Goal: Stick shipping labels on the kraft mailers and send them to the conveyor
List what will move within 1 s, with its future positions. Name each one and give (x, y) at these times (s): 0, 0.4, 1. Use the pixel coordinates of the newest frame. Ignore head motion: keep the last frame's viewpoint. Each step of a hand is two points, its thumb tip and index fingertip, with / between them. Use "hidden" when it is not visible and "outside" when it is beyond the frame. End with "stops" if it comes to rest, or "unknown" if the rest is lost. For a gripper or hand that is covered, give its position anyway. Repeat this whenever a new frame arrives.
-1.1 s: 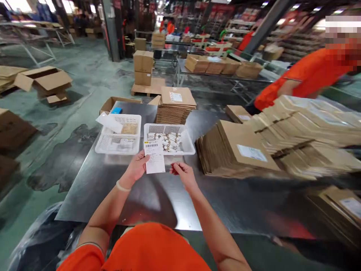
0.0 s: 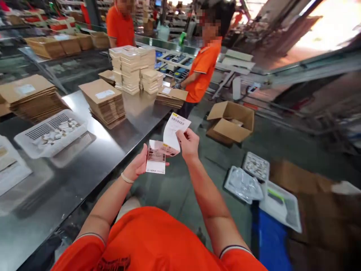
folded strip of white shipping labels: (165, 147) (207, 156) (225, 169)
left hand: (147, 142)/(165, 149) (193, 145)/(208, 158) (253, 162)/(251, 166)
right hand: (176, 131)/(176, 133) (242, 142)/(237, 145) (252, 167)/(254, 173)

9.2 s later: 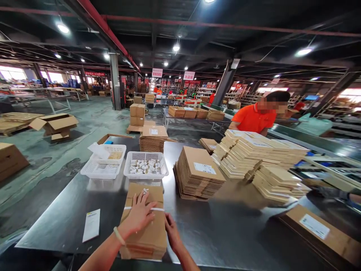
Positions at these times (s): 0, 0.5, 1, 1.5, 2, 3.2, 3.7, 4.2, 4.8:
white plastic strap: (157, 209) (156, 211) (156, 212) (155, 208) (156, 209) (155, 209) (145, 205) (141, 202) outside
left hand: (153, 215)/(156, 204) (151, 213)/(155, 204) (153, 214)/(157, 205) (149, 212)/(152, 204) (149, 213)/(152, 204) (143, 205)/(144, 197) (125, 215)/(128, 216) (124, 221)/(123, 223) outside
right hand: (163, 216)/(161, 218) (164, 217)/(165, 225) (166, 207)/(166, 222) (164, 223)/(164, 219) (163, 219)/(162, 225) (174, 217)/(174, 213) (141, 217)/(142, 206) (143, 217)/(147, 205) (142, 216)/(150, 199)

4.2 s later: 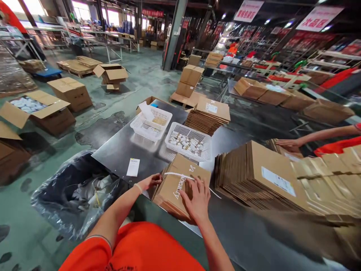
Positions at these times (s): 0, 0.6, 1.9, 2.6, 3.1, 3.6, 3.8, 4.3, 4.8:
folded strip of white shipping labels: (133, 167) (133, 167) hidden (148, 186) (149, 202) (166, 205) (179, 199) (181, 188) (185, 189)
white plastic strap: (180, 175) (68, 137) hidden hidden hidden hidden hidden hidden hidden
left hand: (163, 182)/(159, 181) (61, 158)/(60, 165) unknown
right hand: (181, 189)/(186, 180) (181, 188)/(191, 178) (181, 188)/(187, 181) (154, 174)/(161, 180) (168, 177)/(170, 185) (171, 189)/(173, 199) (192, 168)/(193, 176) (186, 197)/(182, 194) (186, 199)/(186, 199)

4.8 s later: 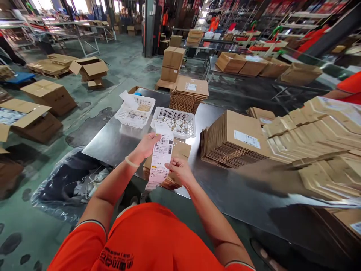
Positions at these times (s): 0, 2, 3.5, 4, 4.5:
folded strip of white shipping labels: (161, 157) (127, 171) (207, 221) (196, 248) (182, 221)
left hand: (165, 134)/(165, 139) (124, 161)/(129, 163) (210, 235)/(203, 229) unknown

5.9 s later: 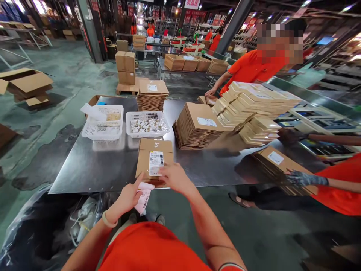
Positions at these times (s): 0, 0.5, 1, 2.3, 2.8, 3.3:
folded strip of white shipping labels: (143, 198) (140, 191) (157, 195) (156, 188) (142, 208) (153, 201)
flat kraft mailer with white lettering: (155, 159) (155, 159) (194, 158) (194, 174) stops
flat kraft mailer with white lettering: hidden hidden (154, 159) (154, 159) (154, 159) (162, 158)
single white shipping label: (156, 163) (156, 163) (197, 165) (194, 176) stops
single white shipping label: hidden hidden hidden (156, 168) (156, 162) (165, 162)
left hand: (139, 190)/(142, 175) (138, 186)/(137, 168) (159, 192)/(150, 169) (163, 203)/(160, 196) (144, 207)/(145, 205) (155, 187)/(154, 175)
right hand: (157, 173)/(152, 170) (165, 153)/(171, 147) (210, 169)/(206, 166) (162, 155)/(162, 157) (146, 165)/(148, 152) (182, 161)/(181, 156)

